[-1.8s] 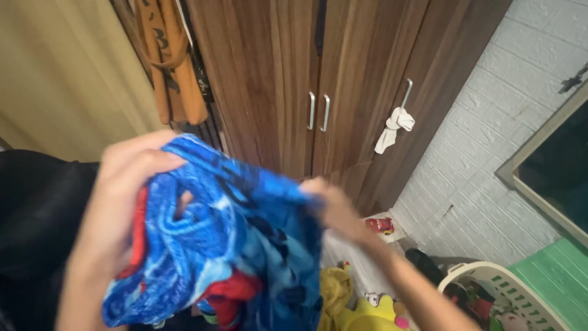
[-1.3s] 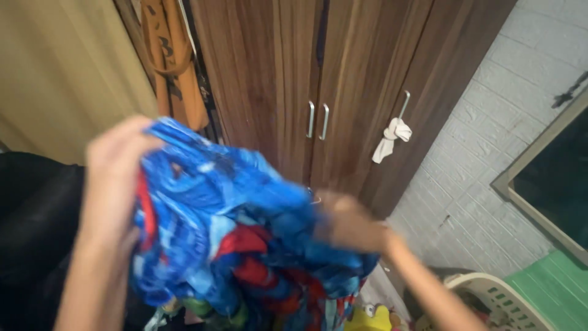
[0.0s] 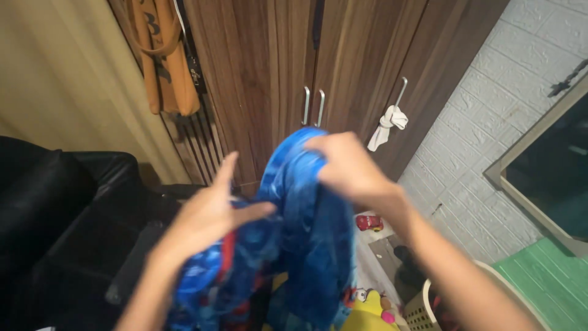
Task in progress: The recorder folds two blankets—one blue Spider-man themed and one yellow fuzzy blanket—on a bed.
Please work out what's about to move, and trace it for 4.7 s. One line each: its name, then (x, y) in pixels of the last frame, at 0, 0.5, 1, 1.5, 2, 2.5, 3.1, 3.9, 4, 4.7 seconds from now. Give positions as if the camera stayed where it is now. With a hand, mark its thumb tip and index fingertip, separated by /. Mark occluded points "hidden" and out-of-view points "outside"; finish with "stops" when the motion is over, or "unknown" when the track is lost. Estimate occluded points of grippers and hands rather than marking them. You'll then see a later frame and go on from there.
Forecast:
blue Spider-Man blanket: (280, 244) (272, 262) (263, 255) (244, 266) (246, 278) (241, 287) (254, 244) (207, 226) (206, 227) (204, 239)
left hand: (274, 212)/(229, 153) (271, 191)/(265, 189) (245, 171)/(251, 170) (222, 196)/(238, 192) (234, 227)/(235, 224) (237, 247)/(246, 238) (174, 199)/(186, 198) (49, 114)/(71, 103) (51, 118)/(72, 106) (13, 180)/(28, 173)
right hand: (312, 167)/(301, 155) (289, 202)/(280, 190) (319, 234)/(313, 225) (294, 232)/(272, 222) (296, 271)/(267, 240) (304, 306)/(297, 299) (391, 174)/(391, 162) (329, 236)/(325, 213) (328, 244)/(322, 221) (345, 207)/(343, 194)

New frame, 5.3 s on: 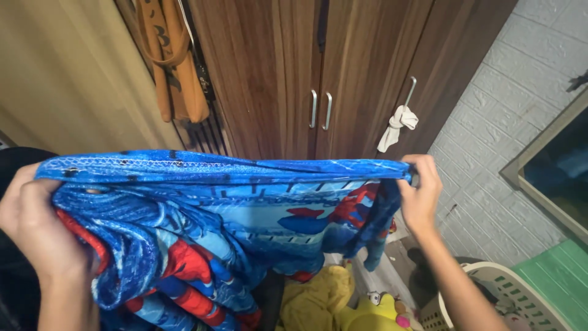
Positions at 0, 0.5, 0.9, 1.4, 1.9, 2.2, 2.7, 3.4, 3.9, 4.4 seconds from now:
blue Spider-Man blanket: (216, 225) (226, 235) (247, 245) (268, 240) (284, 253) (288, 263) (266, 267) (250, 240) (283, 269) (258, 248)
left hand: (50, 186)/(69, 176) (55, 187)/(72, 171) (88, 189)/(101, 177) (137, 184)/(149, 182) (296, 207)/(287, 171) (277, 205)/(281, 207) (252, 203)/(257, 206) (177, 174)/(185, 174) (262, 225)/(255, 203) (224, 196)/(233, 194)
right hand: (401, 175)/(409, 165) (392, 195)/(390, 186) (395, 206)/(397, 197) (399, 170)/(396, 174) (298, 186)/(301, 184) (296, 217)/(296, 198) (311, 255)/(309, 234) (330, 239)/(320, 225) (270, 230)/(256, 197) (293, 239)/(294, 226)

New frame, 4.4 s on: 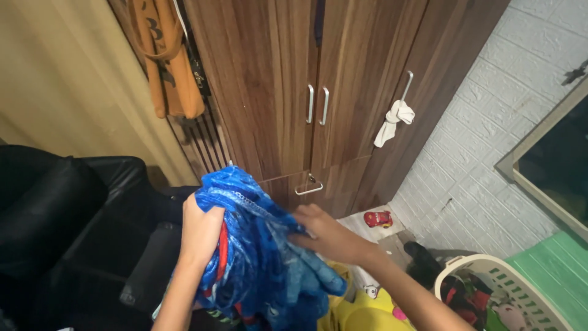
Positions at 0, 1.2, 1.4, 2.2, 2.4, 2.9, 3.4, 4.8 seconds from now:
blue Spider-Man blanket: (257, 253) (236, 243) (234, 244) (236, 247) (240, 249) (281, 227) (329, 220) (314, 277)
left hand: (222, 200)/(231, 198) (186, 184)/(187, 174) (181, 184)/(184, 174) (188, 186)/(191, 177) (189, 189)/(192, 180) (228, 199)/(233, 189) (271, 173)/(270, 178) (333, 237)/(331, 222)
right hand: (292, 242)/(293, 230) (281, 260)/(281, 242) (295, 257)/(297, 245) (299, 256)/(296, 243) (296, 246)/(301, 240) (380, 167)/(387, 157) (457, 151)/(457, 149) (331, 229)/(334, 215)

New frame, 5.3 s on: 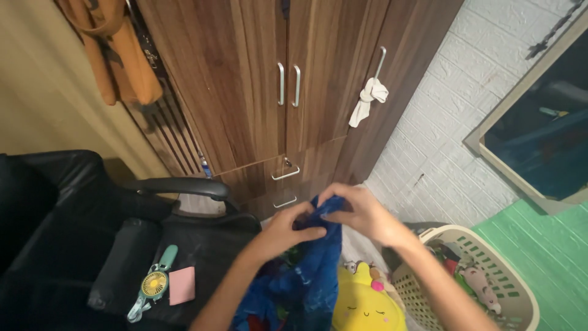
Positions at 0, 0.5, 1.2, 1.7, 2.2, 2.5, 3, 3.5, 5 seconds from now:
blue Spider-Man blanket: (299, 280) (346, 216) (390, 201) (380, 215) (363, 207) (347, 196) (328, 192) (324, 186) (250, 181)
left hand: (320, 229)/(313, 217) (311, 260)/(313, 244) (367, 181)/(377, 159) (456, 130)/(442, 98) (418, 100)/(418, 94) (393, 79)/(398, 73) (342, 10)/(337, 9) (369, 18)/(362, 17) outside
right hand: (327, 217)/(324, 204) (460, 90)/(438, 78) (503, 65)/(514, 40) (465, 85)/(508, 37) (416, 133)/(436, 96) (370, 205)/(354, 186) (389, 203)/(390, 201) (317, 220)/(349, 203) (321, 229)/(312, 207)

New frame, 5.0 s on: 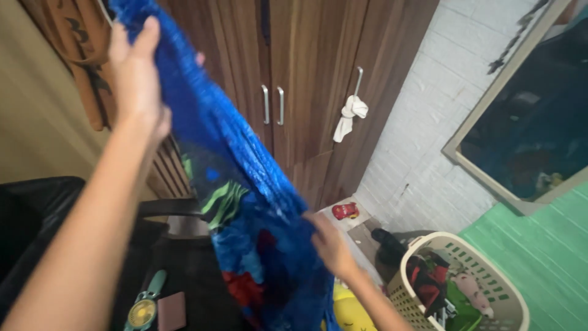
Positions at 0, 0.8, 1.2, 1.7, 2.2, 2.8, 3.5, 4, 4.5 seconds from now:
blue Spider-Man blanket: (243, 193) (274, 226) (252, 203) (245, 197) (239, 197) (238, 203) (257, 205) (300, 163) (312, 258)
left hand: (150, 20)/(151, 19) (267, 153)/(265, 143) (237, 121)/(234, 119) (191, 91)/(187, 101) (182, 93)/(177, 100) (138, 111)/(128, 114) (135, 125)/(129, 125) (159, 79)/(153, 52) (126, 157)/(109, 166)
right hand: (316, 239)/(306, 217) (313, 226)/(309, 212) (306, 252)/(297, 242) (301, 271)/(287, 266) (310, 242)/(312, 228) (364, 205)/(361, 202) (398, 167)/(398, 157) unknown

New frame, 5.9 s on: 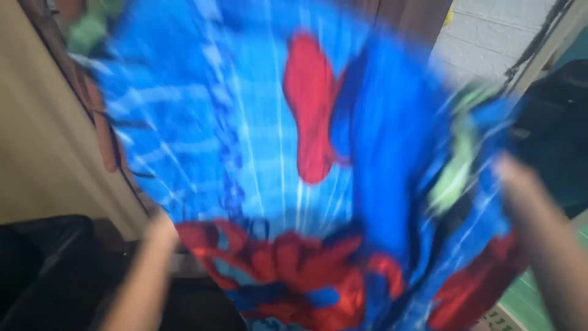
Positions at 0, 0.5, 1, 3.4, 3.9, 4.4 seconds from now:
blue Spider-Man blanket: (312, 175) (287, 206) (285, 249) (321, 223) (314, 217) (297, 217)
left hand: (186, 177)/(206, 162) (226, 215)/(233, 206) (133, 191)/(153, 185) (132, 159)/(127, 126) (114, 175)/(127, 136) (102, 156)/(88, 141)
right hand: (465, 162)/(452, 156) (466, 124)/(435, 126) (466, 148)/(455, 149) unknown

